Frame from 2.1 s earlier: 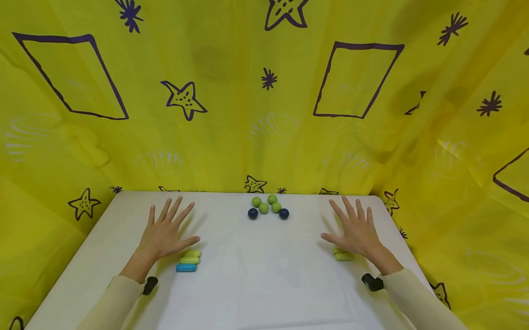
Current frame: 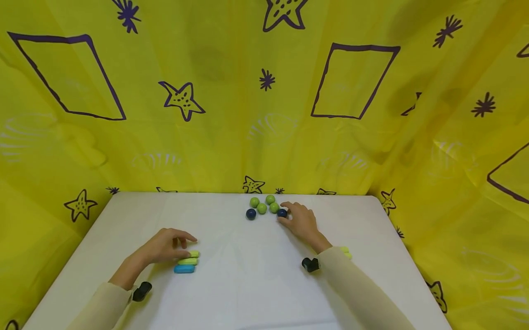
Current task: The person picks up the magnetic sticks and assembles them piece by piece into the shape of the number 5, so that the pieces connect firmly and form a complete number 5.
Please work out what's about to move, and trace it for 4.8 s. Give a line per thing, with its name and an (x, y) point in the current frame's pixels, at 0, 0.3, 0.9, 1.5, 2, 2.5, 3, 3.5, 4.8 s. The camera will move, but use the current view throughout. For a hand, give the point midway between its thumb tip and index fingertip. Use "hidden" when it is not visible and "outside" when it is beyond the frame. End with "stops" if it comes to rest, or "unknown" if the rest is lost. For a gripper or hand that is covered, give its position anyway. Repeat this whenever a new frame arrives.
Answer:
dark blue magnetic ball: (282, 214) (284, 214) (288, 217) (290, 219) (286, 225) (282, 229) stops
yellow-green magnetic stick: (191, 254) (190, 253) (190, 249) (191, 245) (206, 238) (227, 234) (247, 232) (261, 232) (269, 230)
left hand: (196, 249) (196, 251) (195, 252) (195, 248) (211, 240) (232, 236) (253, 234) (267, 234) (274, 231)
right hand: (283, 213) (287, 215) (290, 218) (292, 220) (289, 227) (284, 230) stops

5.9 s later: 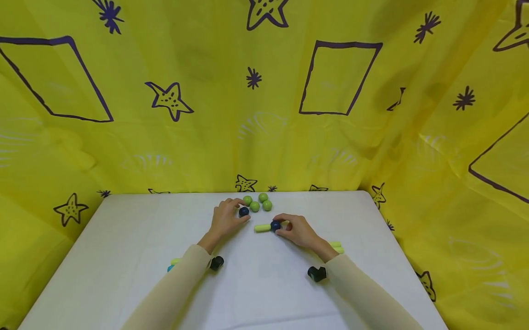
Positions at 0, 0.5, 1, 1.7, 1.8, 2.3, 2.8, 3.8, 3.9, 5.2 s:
dark blue magnetic ball: (244, 212) (243, 211) (243, 212) (241, 225) (241, 225) (243, 226) (246, 226) (246, 226) (246, 226) (245, 217)
yellow-green magnetic stick: (262, 228) (262, 227) (262, 226) (263, 226) (263, 226) (261, 225) (259, 225) (260, 226) (259, 226) (257, 218)
left hand: (251, 212) (250, 212) (250, 214) (248, 226) (247, 227) (249, 227) (252, 228) (251, 228) (251, 228) (249, 219)
right hand: (278, 227) (278, 227) (278, 226) (278, 226) (278, 226) (277, 225) (275, 225) (274, 225) (275, 225) (273, 218)

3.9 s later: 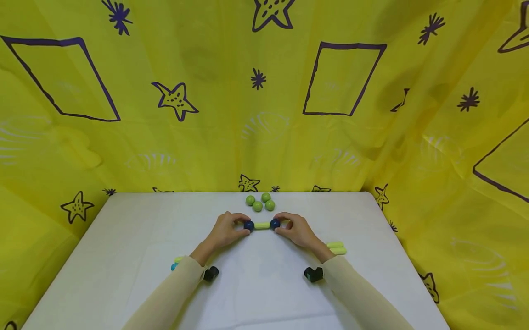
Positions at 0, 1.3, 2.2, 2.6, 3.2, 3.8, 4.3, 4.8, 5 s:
left hand: (254, 227) (253, 218) (249, 217) (238, 221) (212, 234) (197, 249) (194, 255) stops

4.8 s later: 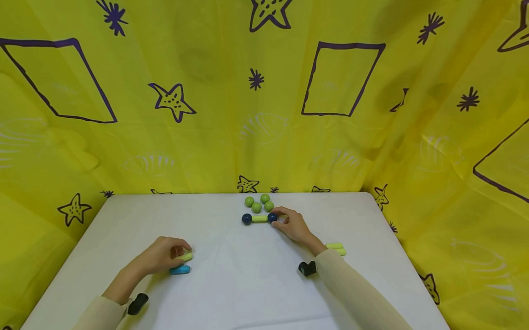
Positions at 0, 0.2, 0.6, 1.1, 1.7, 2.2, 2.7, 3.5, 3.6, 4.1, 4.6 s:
yellow-green magnetic stick: (184, 258) (185, 256) (186, 253) (199, 241) (220, 232) (236, 235) (246, 232) stops
left hand: (191, 258) (192, 259) (193, 255) (204, 243) (225, 233) (241, 235) (252, 232) stops

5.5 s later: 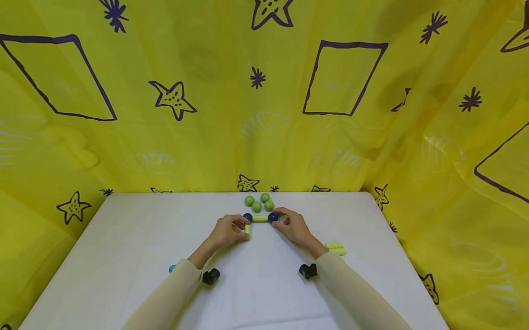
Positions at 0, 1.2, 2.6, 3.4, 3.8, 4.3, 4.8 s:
green magnetic ball: (249, 200) (250, 201) (246, 201) (237, 217) (241, 234) (245, 245) (245, 247)
left hand: (253, 232) (252, 202) (251, 201) (242, 218) (246, 236) (250, 247) (249, 248)

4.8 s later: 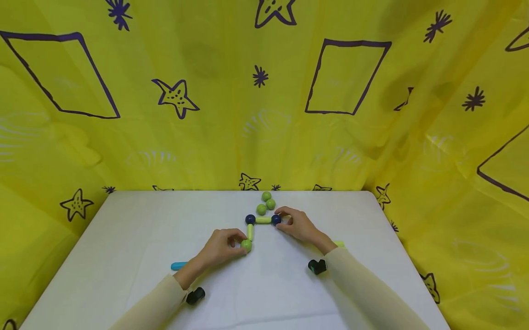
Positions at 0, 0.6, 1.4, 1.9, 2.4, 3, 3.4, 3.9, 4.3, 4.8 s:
right hand: (279, 221) (267, 220) (255, 234) (254, 236) (254, 235) (254, 235) (255, 236) (255, 237) (256, 235) (282, 230)

